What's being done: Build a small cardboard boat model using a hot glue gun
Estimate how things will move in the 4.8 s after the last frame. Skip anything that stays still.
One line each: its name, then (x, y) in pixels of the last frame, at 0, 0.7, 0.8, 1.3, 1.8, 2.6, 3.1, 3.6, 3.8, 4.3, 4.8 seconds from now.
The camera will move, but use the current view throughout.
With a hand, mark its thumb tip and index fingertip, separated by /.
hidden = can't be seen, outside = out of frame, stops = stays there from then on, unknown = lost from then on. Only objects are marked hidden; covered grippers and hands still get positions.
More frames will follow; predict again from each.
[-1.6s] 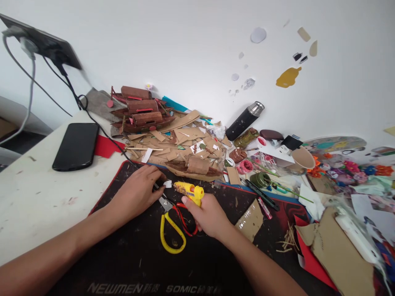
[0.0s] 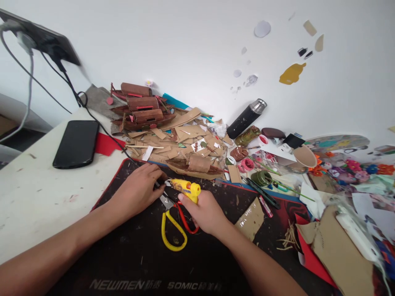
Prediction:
yellow hot glue gun: (188, 190) (190, 193) (189, 193) (189, 194) (191, 195) (193, 196) (190, 194) (192, 195) (192, 198) (177, 203) (125, 216)
small red paper cutout with white back: (167, 183) (169, 183) (169, 183) (169, 183) (169, 183) (169, 183) (168, 182) (168, 183) (168, 183) (131, 163) (140, 187)
left hand: (164, 183)/(164, 183) (164, 183)/(164, 183) (164, 183)/(164, 182) (165, 184)/(166, 181) (164, 184)/(165, 182) (164, 184)/(164, 183) (164, 184)/(164, 183) (164, 184)/(163, 183) (166, 184)/(162, 184) (134, 163)/(124, 165) (121, 185)/(130, 189)
right hand: (180, 196)/(182, 208) (181, 200)/(186, 213) (181, 200)/(185, 213) (180, 200)/(184, 212) (182, 202)/(185, 214) (184, 202)/(186, 214) (180, 201)/(186, 212) (180, 203)/(183, 211) (180, 207)/(181, 210) (165, 211)/(172, 210) (123, 220)/(135, 206)

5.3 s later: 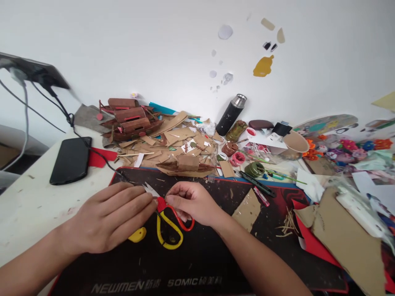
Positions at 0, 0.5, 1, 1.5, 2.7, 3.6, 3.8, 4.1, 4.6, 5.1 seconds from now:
small red paper cutout with white back: (161, 203) (172, 207) (184, 198) (184, 195) (187, 174) (187, 166) stops
left hand: (130, 209)/(160, 207) (146, 211)/(175, 209) (158, 201)/(187, 196) (159, 172)/(159, 175) (179, 172)/(181, 153) (178, 173)/(182, 156) (178, 173)/(182, 155) stops
right hand: (161, 199)/(167, 202) (174, 209)/(177, 208) (181, 204)/(186, 206) (188, 196)/(190, 199) (189, 175)/(191, 178) (190, 167)/(191, 171) stops

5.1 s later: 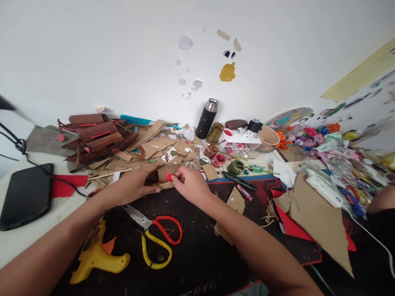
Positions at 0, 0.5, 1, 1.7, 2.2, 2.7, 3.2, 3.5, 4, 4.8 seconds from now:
left hand: (160, 186)/(164, 163) (160, 187)/(163, 163) (160, 186)/(163, 163) (166, 179)/(161, 167) (169, 181)/(160, 166) stops
right hand: (172, 178)/(174, 179) (172, 177)/(175, 180) (178, 173)/(180, 176) (177, 176)/(177, 177) (177, 178)/(177, 180) (177, 180)/(176, 181) (174, 181)/(175, 180) (167, 187)/(171, 183) (164, 185)/(172, 188) (166, 184)/(171, 187)

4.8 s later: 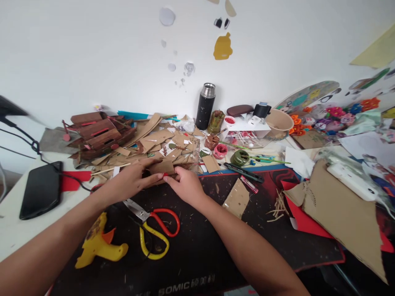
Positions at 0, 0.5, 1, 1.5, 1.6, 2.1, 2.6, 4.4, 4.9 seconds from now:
left hand: (164, 174)/(161, 159) (166, 171)/(162, 162) (165, 172)/(161, 158) (166, 172)/(162, 160) (166, 172)/(163, 160) (166, 171)/(162, 160) (163, 172)/(161, 158) (131, 169)/(127, 183) (145, 185)/(148, 178)
right hand: (164, 178)/(170, 180) (163, 179)/(173, 183) (163, 178)/(171, 181) (166, 175)/(169, 181) (166, 175)/(170, 181) (166, 176)/(170, 181) (167, 175)/(168, 177) (173, 170)/(172, 170) (175, 168)/(173, 169)

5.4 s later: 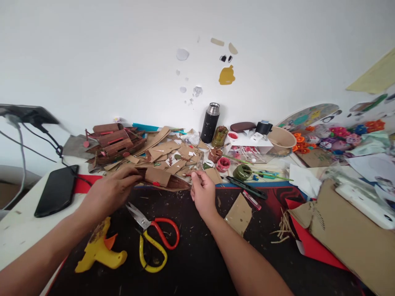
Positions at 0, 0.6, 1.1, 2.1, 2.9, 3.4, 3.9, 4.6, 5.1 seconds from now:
small red paper cutout with white back: (156, 183) (156, 184) (156, 185) (158, 192) (167, 197) (168, 193) (158, 177) (163, 176) (163, 179)
small unpainted cardboard boat: (158, 178) (141, 179) (154, 189) (156, 194) (162, 198) (162, 194) (167, 176) (165, 172) (160, 177)
right hand: (191, 171)/(189, 176) (174, 182)/(173, 186) (168, 191)/(163, 195) (163, 200)/(155, 204) (165, 201)/(157, 205) (170, 197)/(160, 204) (178, 179)/(175, 180) (186, 175)/(185, 174) (186, 175)/(186, 173)

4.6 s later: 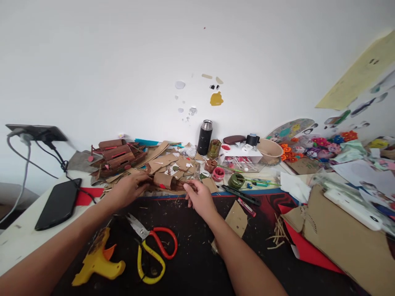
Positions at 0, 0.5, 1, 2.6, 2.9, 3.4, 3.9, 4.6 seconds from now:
yellow hot glue gun: (98, 262) (98, 262) (98, 262) (72, 251) (27, 277) stops
left hand: (150, 184)/(153, 184) (141, 185)/(137, 189) unknown
right hand: (183, 184)/(183, 185) (184, 185)/(183, 184) (186, 183)/(186, 186) (186, 185)/(185, 187) (186, 184)/(185, 187) (185, 183)/(186, 187) (186, 183)/(186, 186) (192, 175)/(193, 184)

